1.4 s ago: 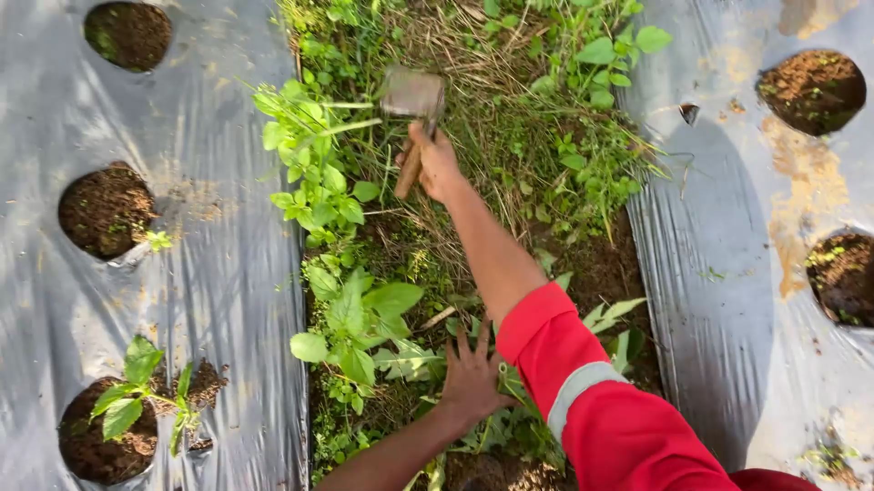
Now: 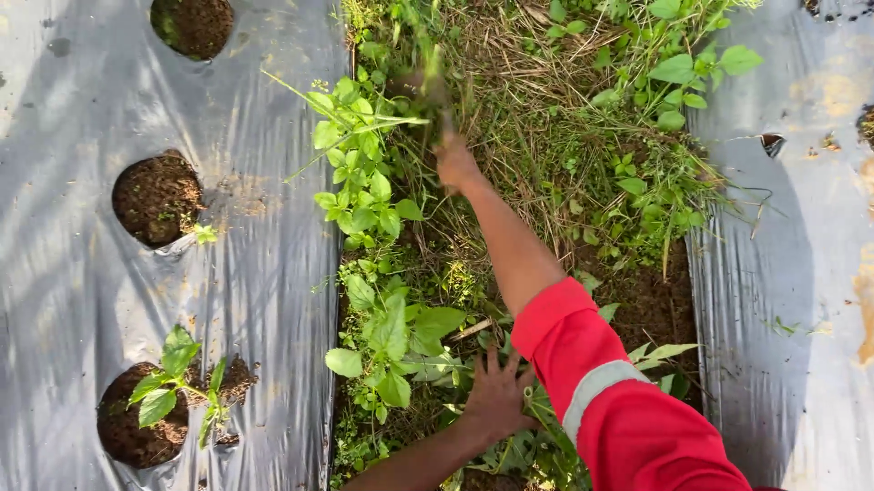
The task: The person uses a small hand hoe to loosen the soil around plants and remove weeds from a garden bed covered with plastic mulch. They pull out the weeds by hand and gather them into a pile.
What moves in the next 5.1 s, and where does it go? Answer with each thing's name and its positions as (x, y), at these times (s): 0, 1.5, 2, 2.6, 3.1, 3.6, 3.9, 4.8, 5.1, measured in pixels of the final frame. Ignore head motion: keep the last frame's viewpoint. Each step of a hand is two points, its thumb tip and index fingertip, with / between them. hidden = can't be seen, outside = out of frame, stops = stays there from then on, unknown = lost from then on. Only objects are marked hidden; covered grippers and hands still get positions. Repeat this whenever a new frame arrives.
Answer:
small hand hoe with wooden handle: (437, 109) (524, 171) (605, 244) (549, 253) (545, 249) (547, 341) (582, 295) (675, 305) (611, 321)
bundle of large leaves and sticks: (526, 402) (526, 402) (526, 402) (526, 402) (526, 402) (546, 418) (546, 416) (542, 410) (549, 415)
left hand: (547, 428)/(541, 358) (551, 438)/(550, 360) (555, 445)/(553, 364) (557, 448)/(553, 367) (555, 441)/(554, 365) (545, 440)/(553, 367) (542, 440)/(553, 362) (537, 433)/(561, 358) (538, 437)/(562, 355)
right hand: (441, 158)/(446, 107) (518, 205)/(525, 208) (624, 288)/(628, 286) (563, 278)/(573, 303) (569, 280)/(578, 291) (576, 394)/(591, 392) (602, 331)/(598, 340) (664, 364)/(680, 341) (604, 344)/(605, 351)

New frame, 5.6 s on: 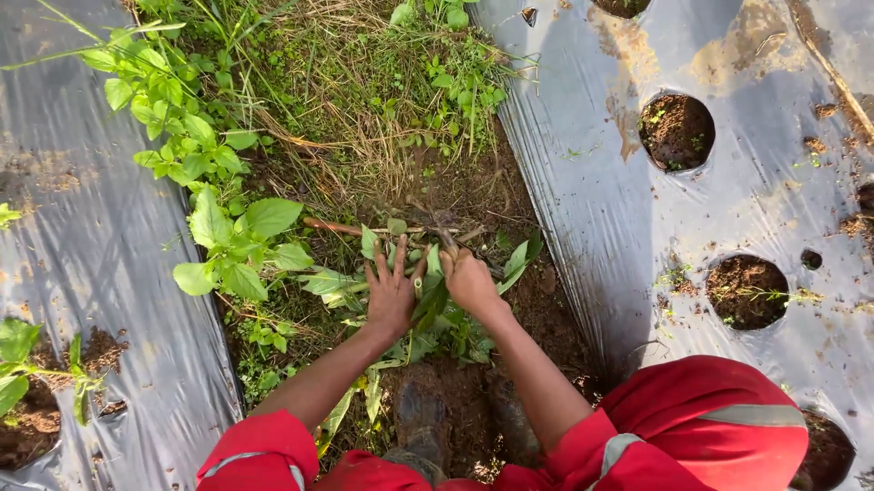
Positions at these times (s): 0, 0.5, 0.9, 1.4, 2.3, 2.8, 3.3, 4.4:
small hand hoe with wooden handle: (442, 232) (461, 227) (523, 102) (750, 283) outside outside outside outside
bundle of large leaves and sticks: (421, 293) (426, 282) (460, 155) (802, 175) outside outside outside outside
left hand: (410, 308)/(426, 251) (412, 288)/(444, 237) (430, 155)/(501, 111) unknown
right hand: (439, 259)/(451, 273) (461, 243)/(464, 272) (519, 118)/(532, 166) (870, 172)/(853, 164) outside outside outside outside

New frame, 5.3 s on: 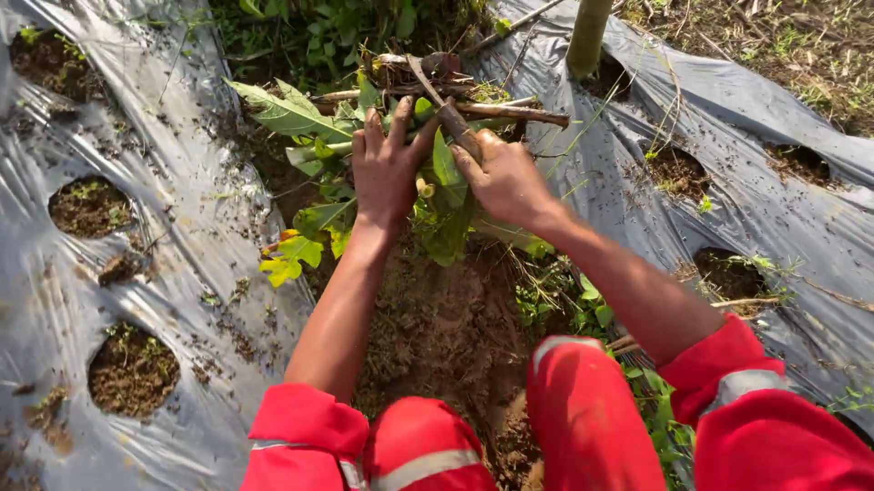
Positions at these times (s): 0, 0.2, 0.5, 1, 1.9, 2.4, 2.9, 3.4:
small hand hoe with wooden handle: (444, 106) (457, 56) (450, 55) outside outside outside outside outside
bundle of large leaves and sticks: (403, 150) (395, 96) (400, 89) outside outside outside outside outside
left hand: (401, 157)/(437, 120) (402, 103)/(454, 65) (403, 96)/(447, 61) (366, 3)/outside outside outside outside (315, 27)/outside
right hand: (455, 154)/(466, 161) (466, 107)/(474, 100) (457, 98)/(477, 94) outside/(442, 19) outside outside outside outside

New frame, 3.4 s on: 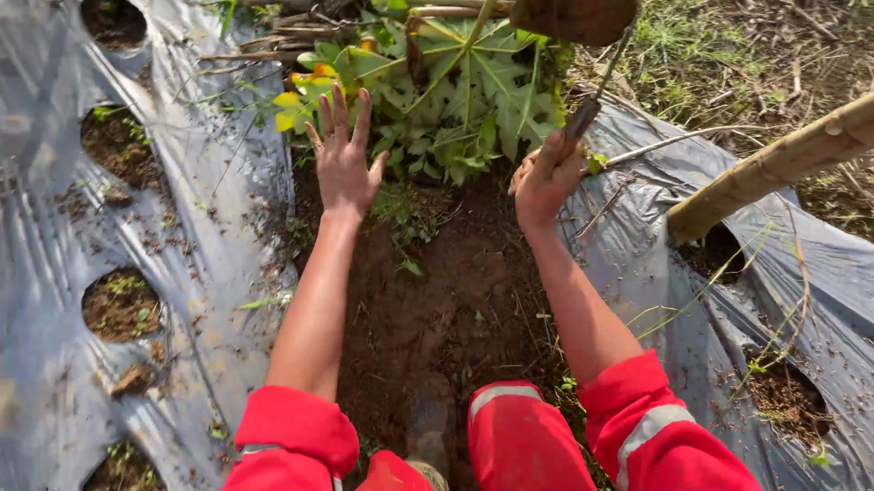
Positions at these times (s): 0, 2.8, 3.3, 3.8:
small hand hoe with wooden handle: (590, 75) outside outside outside
right hand: (551, 142)/(543, 146) outside outside outside

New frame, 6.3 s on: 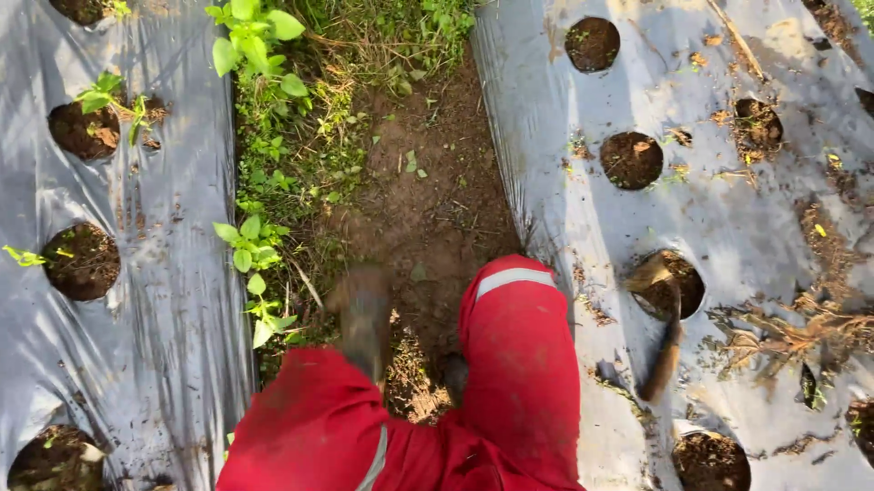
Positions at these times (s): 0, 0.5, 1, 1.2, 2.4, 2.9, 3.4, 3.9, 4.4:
small hand hoe with wooden handle: (664, 314) (664, 314) (664, 314) (664, 314) (474, 400) (482, 408) (482, 408) (482, 408) (482, 396)

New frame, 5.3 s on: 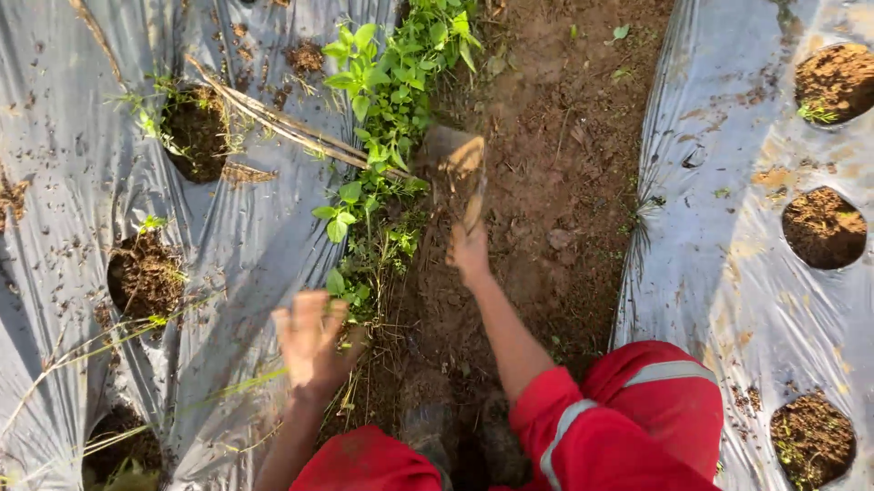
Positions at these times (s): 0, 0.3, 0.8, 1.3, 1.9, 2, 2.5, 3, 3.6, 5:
small hand hoe with wooden handle: (464, 177) (513, 145) (492, 168) (501, 118) (506, 214) (509, 196) (481, 159) (494, 211) (493, 212) (398, 191)
small clump of weeds and soil: hidden hidden hidden hidden (469, 195) (471, 180) (452, 164) (462, 198) (461, 207) (330, 182)
left hand: (360, 322)/(342, 294) (431, 314)/(443, 289) (441, 355)/(443, 309) (429, 325)/(414, 337) (430, 301)/(422, 301) (426, 302)/(420, 303) (440, 326)/(432, 305) (435, 269)/(471, 233) (445, 268)/(469, 234) (367, 204)/(369, 184)
right hand: (455, 225)/(456, 218) (499, 184)/(499, 178) (482, 202)/(477, 215) (489, 145)/(491, 159) (497, 254)/(485, 269) (502, 232)/(490, 245) (475, 195)/(467, 207) (488, 248)/(481, 272) (479, 245)/(473, 262) (399, 251)/(401, 288)

